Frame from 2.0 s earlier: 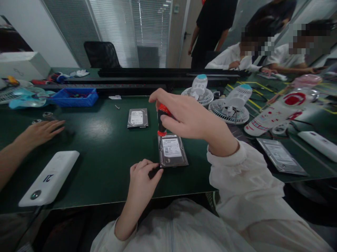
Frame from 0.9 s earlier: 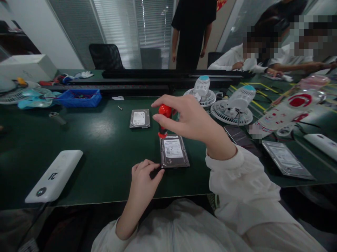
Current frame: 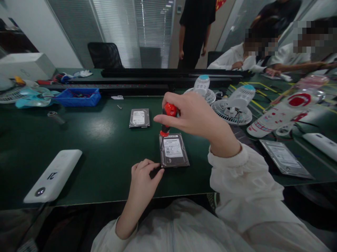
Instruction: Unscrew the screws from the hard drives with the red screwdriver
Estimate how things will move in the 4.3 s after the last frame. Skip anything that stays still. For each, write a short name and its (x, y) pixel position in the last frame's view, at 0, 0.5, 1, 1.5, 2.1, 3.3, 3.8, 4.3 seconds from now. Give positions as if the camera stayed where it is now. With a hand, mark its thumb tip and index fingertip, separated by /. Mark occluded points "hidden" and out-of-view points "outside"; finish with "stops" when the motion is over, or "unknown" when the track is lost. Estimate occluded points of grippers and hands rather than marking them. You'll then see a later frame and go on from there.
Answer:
right hand: (154, 117)/(164, 113) (155, 114)/(164, 113) (158, 117)/(160, 109) (156, 117)/(160, 109) (160, 113)/(157, 107) (157, 117)/(156, 106) (156, 114)/(153, 107) (163, 122)/(156, 113)

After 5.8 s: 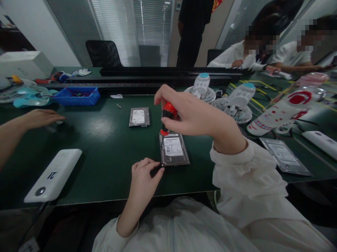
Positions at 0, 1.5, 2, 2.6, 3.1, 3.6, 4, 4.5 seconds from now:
red and black screwdriver: (165, 127) (182, 111) (207, 146) (200, 150) (203, 149) stops
right hand: (162, 118)/(156, 106) (179, 95)/(192, 96) (210, 147)/(218, 155) (201, 155)/(208, 156) (201, 119)/(203, 116) (197, 121)/(198, 116) stops

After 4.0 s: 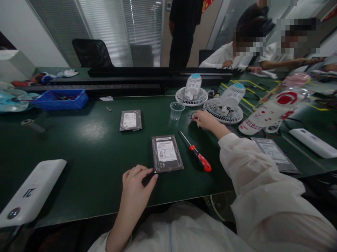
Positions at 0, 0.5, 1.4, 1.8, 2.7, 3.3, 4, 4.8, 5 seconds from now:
small dark screw: hidden hidden hidden hidden (190, 121) (154, 133) (151, 137) stops

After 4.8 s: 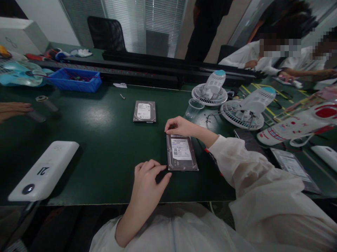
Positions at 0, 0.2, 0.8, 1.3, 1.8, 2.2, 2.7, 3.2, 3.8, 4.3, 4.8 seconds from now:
red and black screwdriver: (209, 153) (209, 153) (209, 153) (209, 153) (209, 153) (209, 153) (209, 153) (209, 153) (209, 153) (209, 153) (225, 144)
right hand: (166, 133)/(166, 133) (166, 134)/(166, 133) (165, 132)/(166, 133) (166, 131)/(166, 132) (167, 133)/(167, 133) (166, 133)/(167, 133) (166, 132)/(167, 133) (166, 132)/(167, 133) (171, 125)/(170, 127) (212, 166)/(220, 158) (232, 149)/(236, 147)

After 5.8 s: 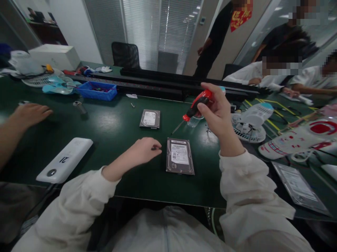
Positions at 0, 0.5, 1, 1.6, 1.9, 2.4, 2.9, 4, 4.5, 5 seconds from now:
red and black screwdriver: (191, 112) (188, 115) (185, 116) (185, 116) (181, 117) (177, 114) (177, 116) stops
left hand: (161, 151)/(162, 149) (165, 138)/(169, 137) stops
right hand: (196, 106)/(198, 85) (192, 106)/(193, 91) (190, 107)/(190, 92) (188, 111)/(188, 93) (182, 112)/(182, 100) (179, 103)/(173, 95) (171, 105)/(176, 101) (179, 109)/(178, 106) (174, 110)/(175, 106) (177, 109)/(178, 106)

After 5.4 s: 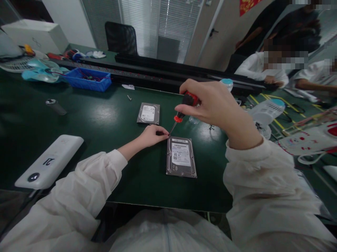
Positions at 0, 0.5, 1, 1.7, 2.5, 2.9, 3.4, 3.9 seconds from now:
left hand: (168, 137)/(169, 137) (161, 136)/(164, 136) (154, 138)/(154, 140) (160, 138)/(155, 141) stops
right hand: (175, 108)/(178, 98) (186, 98)/(181, 97) (183, 100)/(177, 92) (185, 97)/(183, 95) (184, 99)/(182, 91) (181, 98)/(183, 97) (182, 99)/(179, 90) (183, 103)/(178, 93)

